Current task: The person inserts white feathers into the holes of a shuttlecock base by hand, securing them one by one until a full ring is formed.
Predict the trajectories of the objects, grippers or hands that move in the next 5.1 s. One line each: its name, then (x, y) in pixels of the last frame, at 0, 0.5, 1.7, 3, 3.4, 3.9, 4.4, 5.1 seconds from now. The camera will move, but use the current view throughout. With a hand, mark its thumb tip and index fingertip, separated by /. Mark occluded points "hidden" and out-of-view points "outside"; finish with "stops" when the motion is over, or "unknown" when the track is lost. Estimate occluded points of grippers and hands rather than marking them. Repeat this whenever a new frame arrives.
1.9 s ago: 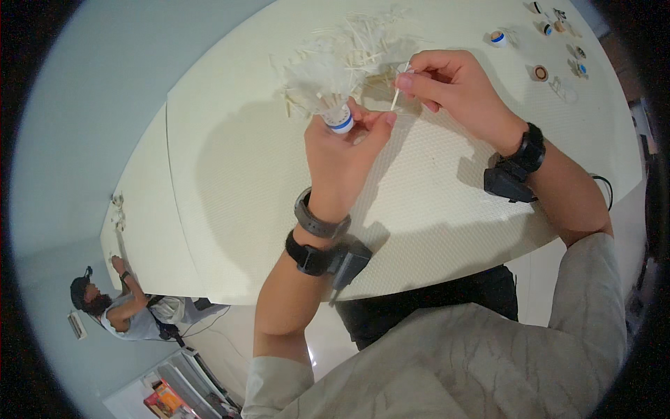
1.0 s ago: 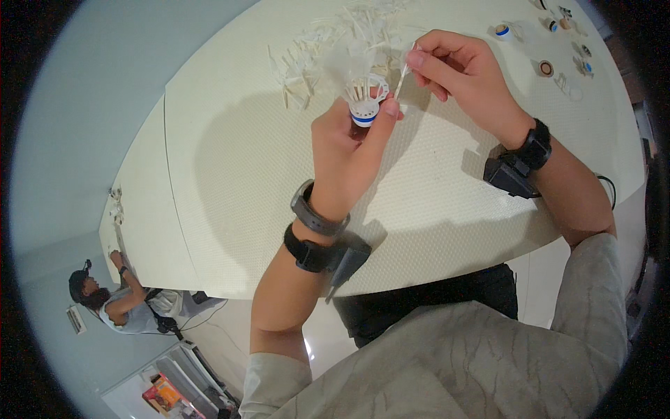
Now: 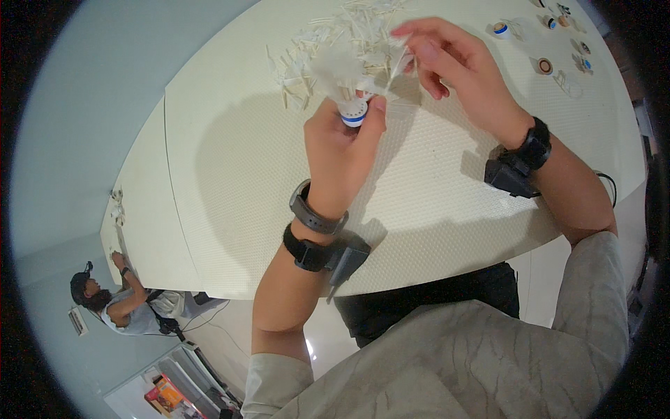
shuttlecock with blue-banded base: (351, 103) (349, 99) (341, 101) (371, 106) (392, 112) (378, 108) stops
white feather: (398, 67) (401, 70) (397, 72) (419, 61) (442, 70) (422, 64) (420, 64) (404, 79)
left hand: (383, 102)/(377, 105) (385, 101)/(375, 98) (374, 100)/(372, 102) (395, 114)/(383, 106) (414, 123)/(404, 111) (401, 120)/(389, 108) (398, 116)/(391, 108) (398, 120)/(393, 112)
right hand: (412, 57)/(394, 38) (392, 77)/(386, 57) (388, 89)/(388, 91) (426, 59)/(418, 62) (449, 69)/(442, 70) (430, 63)/(423, 63) (425, 63)/(430, 70) (409, 86)/(417, 81)

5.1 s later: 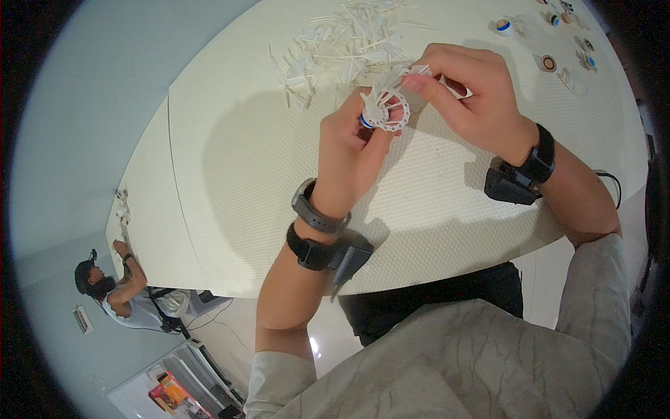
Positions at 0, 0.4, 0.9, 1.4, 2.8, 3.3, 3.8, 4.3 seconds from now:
shuttlecock with blue-banded base: (378, 110) (376, 113) (378, 111) (361, 104) (311, 100) (310, 108) (306, 106) (344, 105)
white feather: hidden hidden hidden hidden (382, 85) (389, 83) (388, 79) (417, 61)
left hand: (399, 120)/(394, 112) (393, 119)/(389, 117) (394, 121)/(389, 114) (395, 118)/(390, 111) (352, 91)/(358, 93) (352, 96)/(359, 94) (347, 92)/(354, 91) (366, 101)/(362, 98)
right hand: (409, 85)/(418, 80) (403, 91)/(417, 89) (400, 89)/(415, 91) (397, 84)/(411, 80) (389, 98)/(385, 83) (390, 91)/(390, 105) (397, 82)/(388, 71) (419, 67)/(415, 62)

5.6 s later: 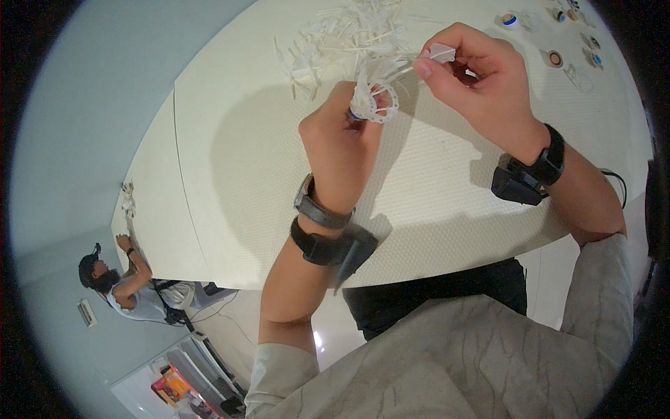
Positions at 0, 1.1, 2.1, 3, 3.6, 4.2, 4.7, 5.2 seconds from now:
shuttlecock with blue-banded base: (366, 102) (374, 107) (331, 97) (338, 101) (342, 103) (336, 99) (363, 105) (361, 106)
white feather: (424, 61) (407, 80) hidden hidden hidden hidden hidden hidden
white feather: hidden hidden (384, 62) (401, 62) (409, 69) (396, 61) (421, 49) (421, 54)
left hand: (380, 103)/(364, 99) (391, 102)/(372, 97) (364, 90)/(365, 88) (378, 93)/(389, 95) (386, 94)/(384, 89) (372, 94)/(385, 96) (392, 102)/(392, 101) (388, 100)/(385, 103)
right hand: (422, 69)/(427, 66) (406, 92)/(432, 96) (398, 77)/(407, 76) (412, 61)/(402, 59) (401, 79)/(394, 70) (396, 82)/(398, 87) (421, 61)/(415, 58) (419, 68)/(420, 69)

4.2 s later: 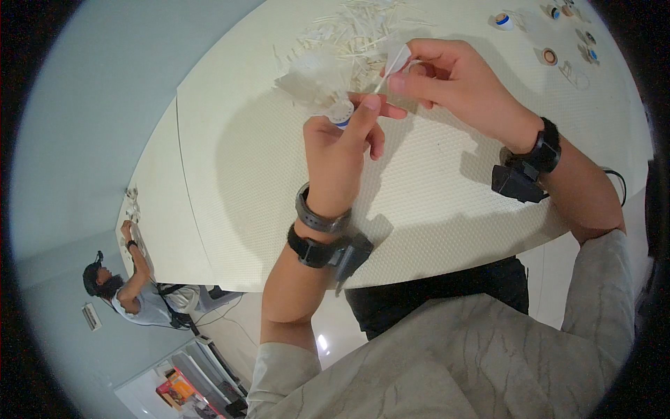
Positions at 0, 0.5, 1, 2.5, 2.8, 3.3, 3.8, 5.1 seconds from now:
shuttlecock with blue-banded base: (334, 105) (361, 110) (359, 111) (371, 115) (373, 114) (369, 112) (374, 113) (340, 86)
white feather: (393, 65) (417, 53) (417, 58) (404, 86) (407, 83) (400, 84) (402, 86) hidden
left hand: (370, 99)/(383, 100) (389, 106)/(390, 105) (386, 104)/(383, 107) (388, 109)/(375, 104) (395, 111)/(375, 101) (380, 113)/(367, 97) (373, 112)/(359, 89) (364, 100)/(344, 92)
right hand: (392, 86)/(395, 91) (417, 65)/(411, 61) (415, 72)/(416, 73) (402, 99)/(425, 99) (413, 92)/(417, 95) (409, 92)/(418, 94) (403, 96)/(411, 98) (403, 78)/(395, 64)

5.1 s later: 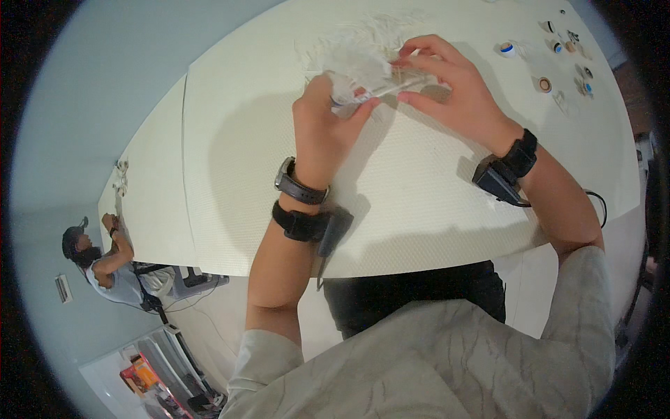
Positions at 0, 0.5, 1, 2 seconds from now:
shuttlecock with blue-banded base: (351, 86) (344, 91) (355, 91) (358, 98)
white feather: (403, 87) (396, 99) (394, 86) (408, 84)
left hand: (370, 101)/(353, 91) (380, 103)/(368, 104) (398, 111)/(390, 99) (404, 118)/(394, 113)
right hand: (409, 86)/(404, 72) (406, 105)/(404, 94) (406, 98)/(394, 80) (406, 100)/(403, 94)

